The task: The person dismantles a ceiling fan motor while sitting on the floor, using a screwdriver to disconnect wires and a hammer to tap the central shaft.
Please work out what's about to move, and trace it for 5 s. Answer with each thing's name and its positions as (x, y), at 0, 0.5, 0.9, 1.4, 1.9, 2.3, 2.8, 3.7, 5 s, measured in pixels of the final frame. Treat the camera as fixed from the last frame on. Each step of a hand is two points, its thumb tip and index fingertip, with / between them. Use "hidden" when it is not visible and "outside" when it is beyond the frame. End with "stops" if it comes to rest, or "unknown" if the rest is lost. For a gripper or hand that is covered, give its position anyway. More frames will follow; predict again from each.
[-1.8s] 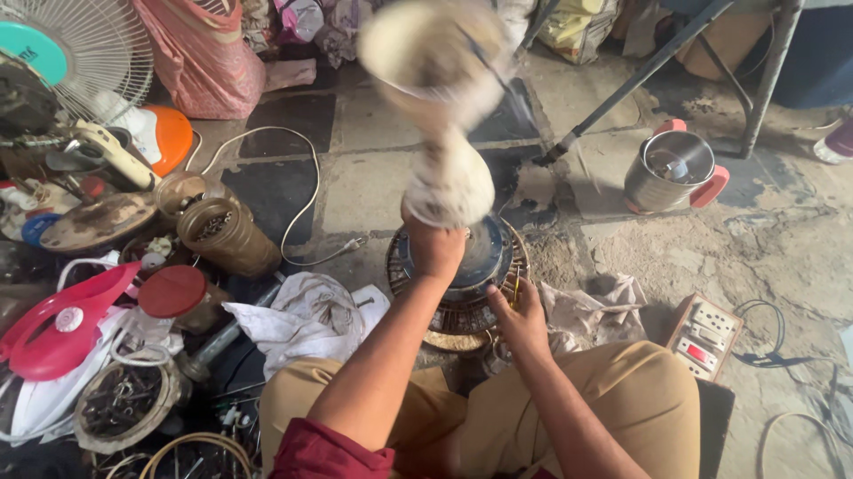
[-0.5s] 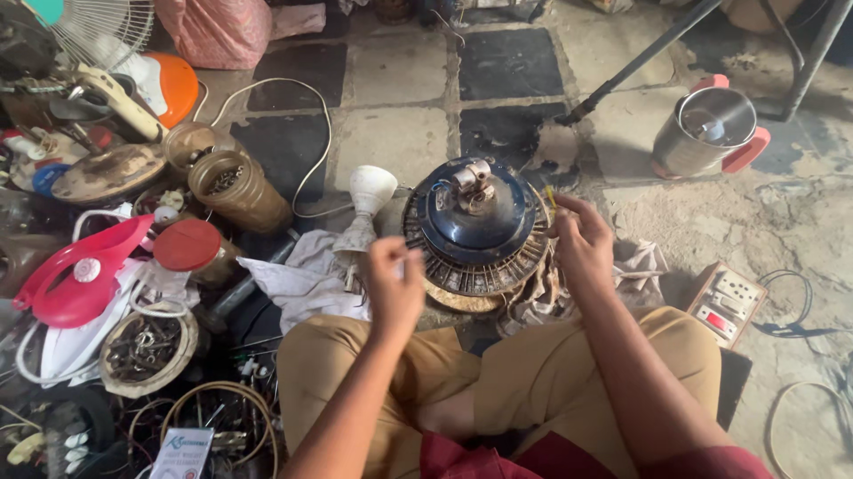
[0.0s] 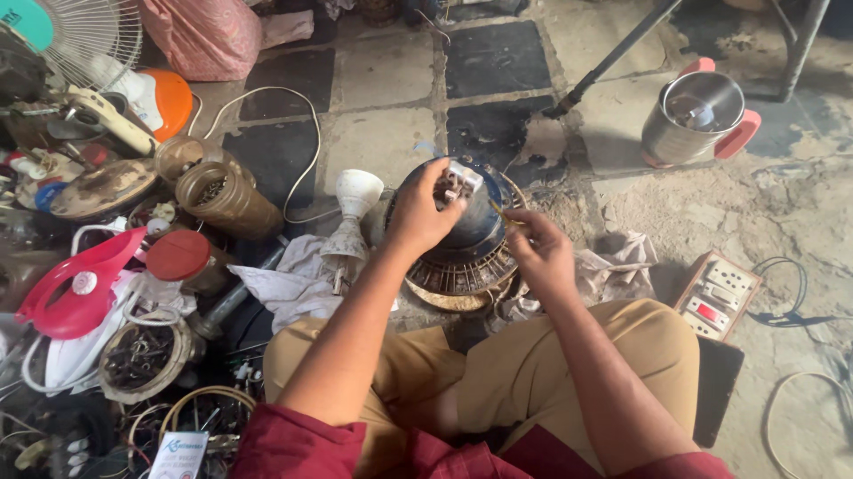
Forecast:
small yellow screwdriver: (504, 214) (478, 223) (474, 219) (477, 226) (480, 228) (472, 214) (480, 225) (467, 210) (473, 217)
left hand: (460, 196)/(440, 159) (456, 199)/(447, 177) (457, 198)/(443, 181) (456, 199)/(444, 182) (457, 201)/(444, 182) (459, 201)/(444, 185) (460, 201)/(446, 185) (452, 200)/(439, 184) (451, 206)/(429, 176)
right hand: (514, 229)/(510, 215) (485, 237)/(480, 220) (487, 231)/(475, 217) (477, 233)/(474, 212) (478, 227)/(474, 211) (475, 232)/(478, 216) (484, 220)/(481, 214) (473, 218)/(473, 219) (480, 224)/(478, 218)

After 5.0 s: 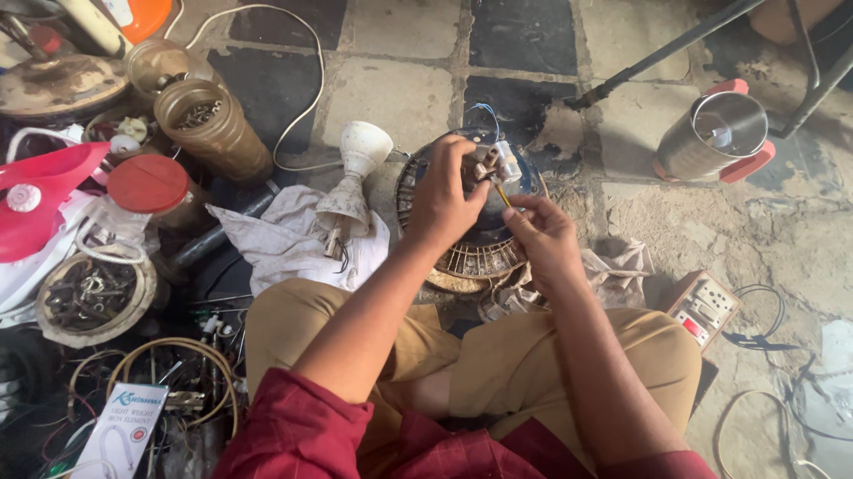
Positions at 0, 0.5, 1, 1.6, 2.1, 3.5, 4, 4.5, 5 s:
white capacitor with bracket: (503, 162) (504, 168) (314, 208) (233, 293) hidden hidden hidden hidden hidden
small yellow screwdriver: (505, 200) (511, 224) (533, 268) (462, 311) (457, 315) hidden hidden hidden hidden
left hand: (488, 184)/(475, 147) (489, 184)/(478, 176) (305, 230)/(290, 224) (225, 294)/(215, 288) (303, 242)/(292, 226) outside outside (64, 478)/outside (132, 393)/(103, 381)
right hand: (513, 209)/(509, 201) (520, 239)/(518, 228) (522, 274)/(523, 280) (461, 320)/(457, 299) (456, 326)/(453, 309) (447, 302)/(443, 283) (450, 307)/(448, 288) (452, 315)/(452, 298) (450, 322)/(448, 305)

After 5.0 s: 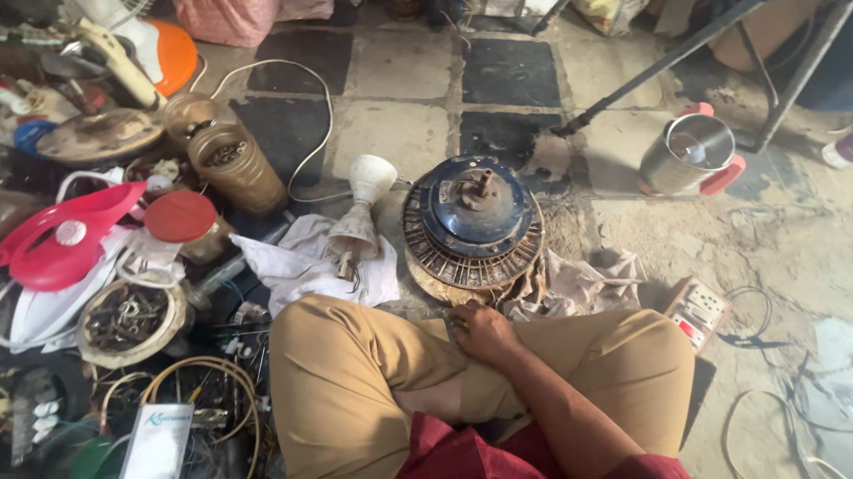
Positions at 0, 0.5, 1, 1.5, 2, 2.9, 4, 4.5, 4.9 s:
blue ceiling fan motor: (477, 204) (477, 204) (477, 204) (477, 204) (477, 204) (477, 204) (481, 215) (482, 222) (472, 216)
large green-handled screwdriver: (93, 460) (392, 266) (605, 118) (588, 112) (592, 118) (599, 128) (602, 96) (613, 94) (616, 102)
left hand: (155, 403)/(129, 392) (363, 318)/(353, 283) (574, 187)/(567, 177) (554, 181)/(553, 180) (554, 180)/(556, 176) (552, 185)/(555, 178) (444, 179)/(427, 163) (432, 178)/(433, 168) (432, 166)/(432, 164)
right hand: (454, 330)/(452, 314) (487, 286)/(477, 240) outside/(646, 36) outside/(605, 20) (635, 2)/(626, 21) (662, 13)/(643, 52) (657, 6)/(639, 42) (687, 0)/(663, 47) (689, 22)/(648, 60)

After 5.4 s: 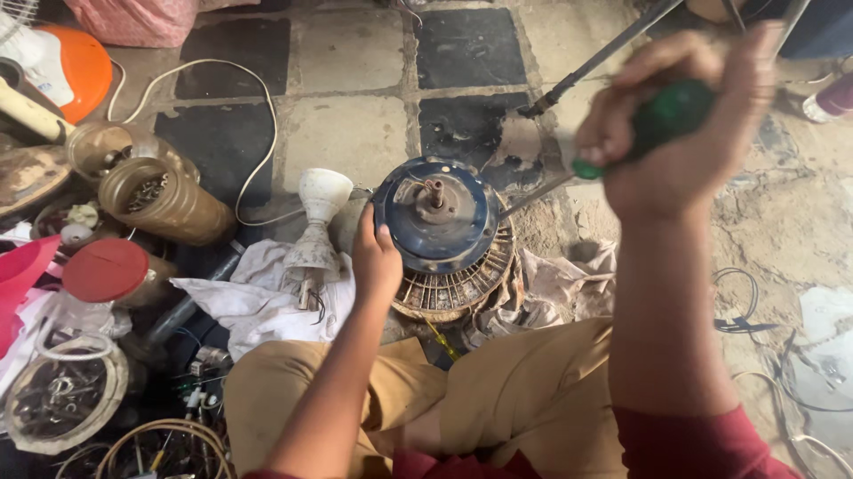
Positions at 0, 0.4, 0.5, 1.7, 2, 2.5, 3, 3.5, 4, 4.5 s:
large green-handled screwdriver: (590, 165) (644, 164) (629, 164) (575, 170) (565, 167) (561, 151) (521, 206) (495, 233) (499, 224) (493, 220)
left hand: (383, 223)/(370, 202) (402, 237)/(388, 232) (409, 258)/(393, 249) (414, 262)/(401, 264) (413, 265)/(404, 265) (409, 263)/(399, 259) (383, 213)/(379, 208) (390, 204)/(383, 197) (386, 203)/(383, 195) (380, 199)/(382, 192)
right hand: (764, 58)/(628, 116) outside/(731, 119) (837, 93)/(717, 118) (738, 88)/(649, 108) (714, 77)/(626, 116) (662, 44)/(619, 79) (601, 94)/(551, 148) (552, 122)/(497, 164) (570, 126)/(517, 160) (575, 147)/(540, 156)

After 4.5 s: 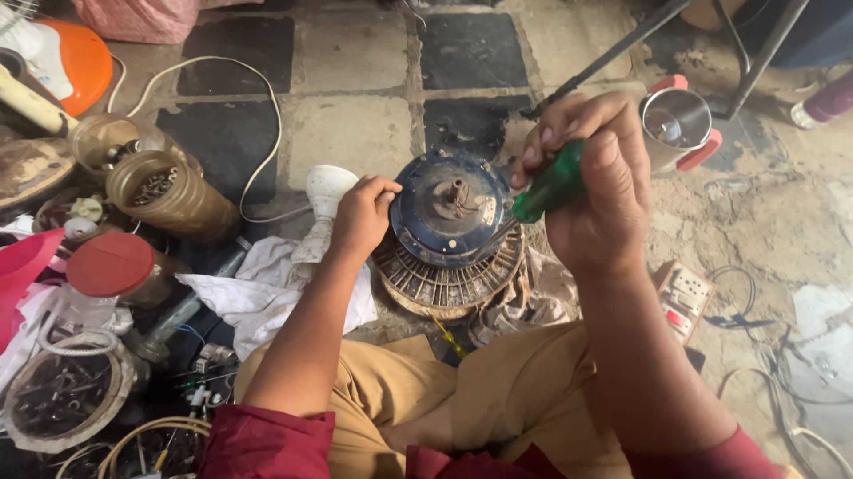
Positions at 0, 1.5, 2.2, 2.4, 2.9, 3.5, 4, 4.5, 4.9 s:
large green-handled screwdriver: (529, 206) (527, 204) (665, 179) (657, 186) (673, 184) (584, 173) (577, 179) (568, 184) (567, 181)
left hand: (394, 194)/(397, 187) (399, 196)/(397, 186) (422, 243)/(398, 235) (436, 246)/(417, 238) (373, 222)/(370, 215) (492, 255)/(500, 228) (492, 256)/(499, 232) (508, 242)/(501, 235) (507, 240)/(496, 220)
right hand: (616, 135)/(576, 145) (628, 137)/(556, 158) (816, 132)/(745, 136) (812, 144)/(745, 143) (840, 138)/(764, 143) (731, 84)/(639, 115) (720, 76)/(627, 141) (734, 99)/(631, 154) (728, 118)/(626, 163)

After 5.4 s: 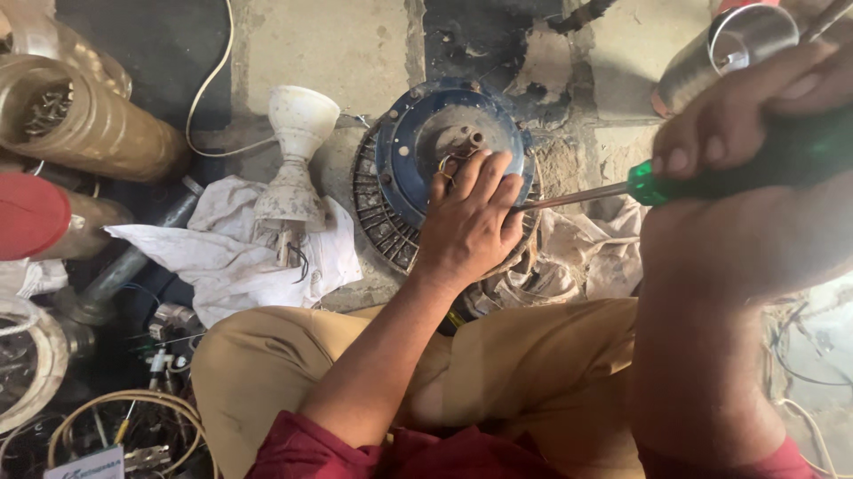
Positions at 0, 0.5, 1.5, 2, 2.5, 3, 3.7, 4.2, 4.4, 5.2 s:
blue ceiling fan motor: (453, 149) (457, 148) (459, 153) (463, 160) (456, 165) (448, 169) (465, 163) (464, 170) (463, 177) (466, 180)
large green-handled screwdriver: (646, 184) (601, 221) (647, 221) (561, 160) (631, 135) (549, 163) hidden hidden hidden hidden
left hand: (519, 214)/(512, 174) (518, 218)/(527, 171) (515, 206)/(504, 206) (518, 212)/(518, 206) (511, 219)/(514, 201) (510, 217)/(514, 205) (447, 215)/(450, 205) (396, 178)/(390, 172) (393, 197)/(387, 201) (417, 218)/(399, 194)
right hand: outside/(741, 168) outside/(744, 158) (737, 145)/(694, 139) (549, 143)/(562, 125) (626, 108)/(640, 98) (545, 167)/(564, 150) (523, 217)/(543, 194) (525, 210)/(531, 197) (525, 214)/(530, 202) (527, 212)/(531, 204)

